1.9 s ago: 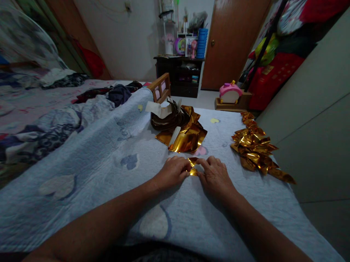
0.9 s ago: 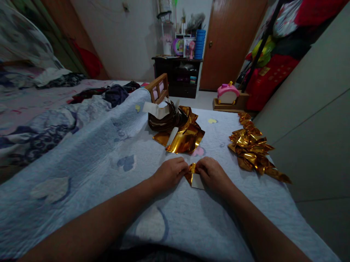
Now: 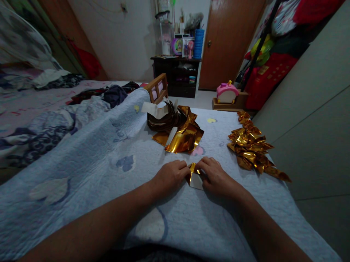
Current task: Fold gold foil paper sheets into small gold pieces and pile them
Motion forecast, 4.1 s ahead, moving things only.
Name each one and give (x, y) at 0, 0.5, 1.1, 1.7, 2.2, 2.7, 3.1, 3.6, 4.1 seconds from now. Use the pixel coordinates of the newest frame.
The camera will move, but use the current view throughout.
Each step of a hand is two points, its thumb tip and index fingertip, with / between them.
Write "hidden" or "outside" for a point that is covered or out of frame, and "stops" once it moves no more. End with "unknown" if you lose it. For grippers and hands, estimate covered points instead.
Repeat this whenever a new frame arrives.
small folded gold foil piece: (194, 175) (191, 173) (191, 173) (191, 170) (192, 170) (190, 166) stops
left hand: (188, 174)/(188, 177) (184, 165)/(186, 166) (188, 172)/(190, 172) (190, 185)/(192, 174) (190, 179)/(189, 177) (188, 175)/(186, 178) (189, 177)/(188, 179) (189, 173)/(190, 174) (188, 172)/(187, 173)
right hand: (205, 176)/(196, 174) (201, 175)/(193, 173) (201, 177)/(191, 173) (194, 188)/(192, 172) (196, 180)/(192, 173) (195, 176)/(193, 175) (194, 176)/(193, 172) (193, 174)/(193, 175) (193, 172)/(193, 170)

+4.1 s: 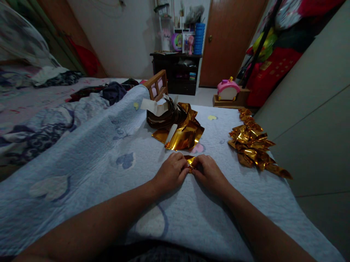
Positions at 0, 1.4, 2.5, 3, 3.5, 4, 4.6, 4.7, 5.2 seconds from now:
left hand: (188, 169)/(187, 171) (186, 167)/(187, 168) (187, 170)/(187, 170) (186, 169)/(187, 170) (187, 169)/(186, 172) (185, 170)/(186, 171) (178, 173)/(186, 171) (178, 173)/(186, 170) (181, 164)/(188, 160)
right hand: (194, 169)/(193, 168) (194, 168)/(194, 168) (191, 168)/(189, 163) (198, 171)/(188, 161) (193, 169)/(190, 165) (193, 168)/(189, 161) (194, 171)/(189, 168) (194, 171)/(189, 168) (194, 171)/(191, 170)

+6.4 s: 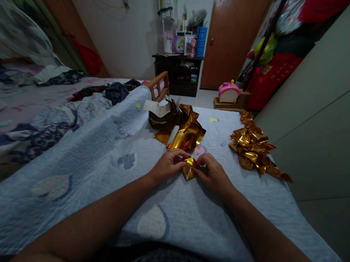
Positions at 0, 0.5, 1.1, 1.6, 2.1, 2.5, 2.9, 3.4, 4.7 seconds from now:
left hand: (188, 164)/(190, 160) (187, 160)/(184, 157) (185, 162)/(188, 163) (187, 167)/(190, 163) (186, 165)/(191, 165) (189, 167)/(192, 170) (189, 170)/(187, 174) (188, 171)/(189, 173) (186, 168)/(182, 172)
right hand: (197, 169)/(198, 169) (196, 171)/(191, 167) (194, 167)/(189, 164) (198, 164)/(191, 163) (200, 165)/(196, 171) (198, 165)/(195, 170) (195, 168)/(193, 173) (196, 173)/(192, 175) (197, 167)/(198, 171)

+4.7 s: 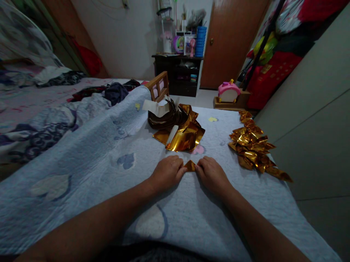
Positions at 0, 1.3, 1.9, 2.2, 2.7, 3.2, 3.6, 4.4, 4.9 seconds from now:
small folded gold foil piece: (190, 167) (194, 165) (193, 165) (193, 164) (193, 163) (192, 161) (193, 164) stops
left hand: (185, 168)/(181, 171) (191, 169)/(185, 170) (192, 168)/(187, 175) (193, 170)/(188, 174) (192, 167)/(189, 173) (190, 164)/(188, 170) (193, 168)/(188, 174) (191, 170)/(183, 177) (190, 167)/(184, 174)
right hand: (196, 166)/(197, 171) (196, 167)/(195, 166) (197, 166)/(198, 172) (195, 168)/(199, 174) (196, 167)/(198, 172) (201, 164)/(199, 169) (193, 168)/(196, 173) (196, 170)/(199, 173) (202, 167)/(206, 170)

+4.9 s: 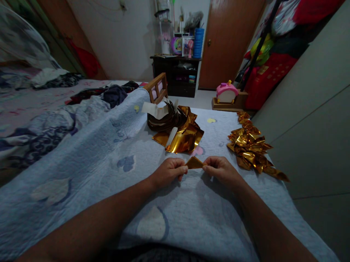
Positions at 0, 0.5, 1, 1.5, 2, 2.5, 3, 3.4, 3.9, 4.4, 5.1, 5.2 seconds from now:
left hand: (190, 169)/(184, 175) (189, 166)/(185, 175) (192, 164)/(193, 165) (192, 165)/(192, 169) (191, 167)/(190, 161) (189, 168)/(189, 164) (189, 169)/(191, 167) (188, 167)/(190, 167) (187, 167)/(190, 167) (188, 167)/(191, 168) (188, 169)/(191, 171) (188, 168)/(191, 171)
right hand: (202, 168)/(205, 171) (206, 160)/(204, 158) (197, 168)/(193, 167) (198, 167)/(191, 165) (198, 170)/(192, 160) (198, 169)/(196, 165) (199, 172)/(196, 168) (201, 171)/(198, 169) (201, 170)/(199, 170) (200, 171)/(196, 171) (201, 171)/(201, 172) (201, 171)/(201, 172)

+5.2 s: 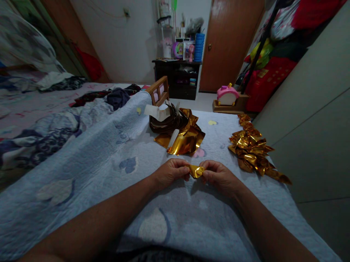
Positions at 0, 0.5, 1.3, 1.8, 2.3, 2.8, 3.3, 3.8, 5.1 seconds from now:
small folded gold foil piece: (196, 172) (196, 171) (196, 171) (195, 169) (195, 170) (195, 170) (195, 169) (196, 163) (249, 146)
left hand: (190, 170)/(193, 173) (190, 169)/(193, 172) (191, 169)/(190, 171) (190, 168)/(190, 169) (191, 169)/(190, 170) (190, 169)/(189, 170) (192, 167)/(191, 167) (189, 169)/(191, 172) (187, 172)/(195, 157)
right hand: (203, 173)/(203, 174) (204, 173)/(203, 172) (203, 172)/(203, 171) (203, 171)/(201, 171) (201, 171)/(201, 171) (202, 171)/(201, 171) (202, 169)/(203, 168) (203, 164)/(202, 161) (255, 144)/(253, 144)

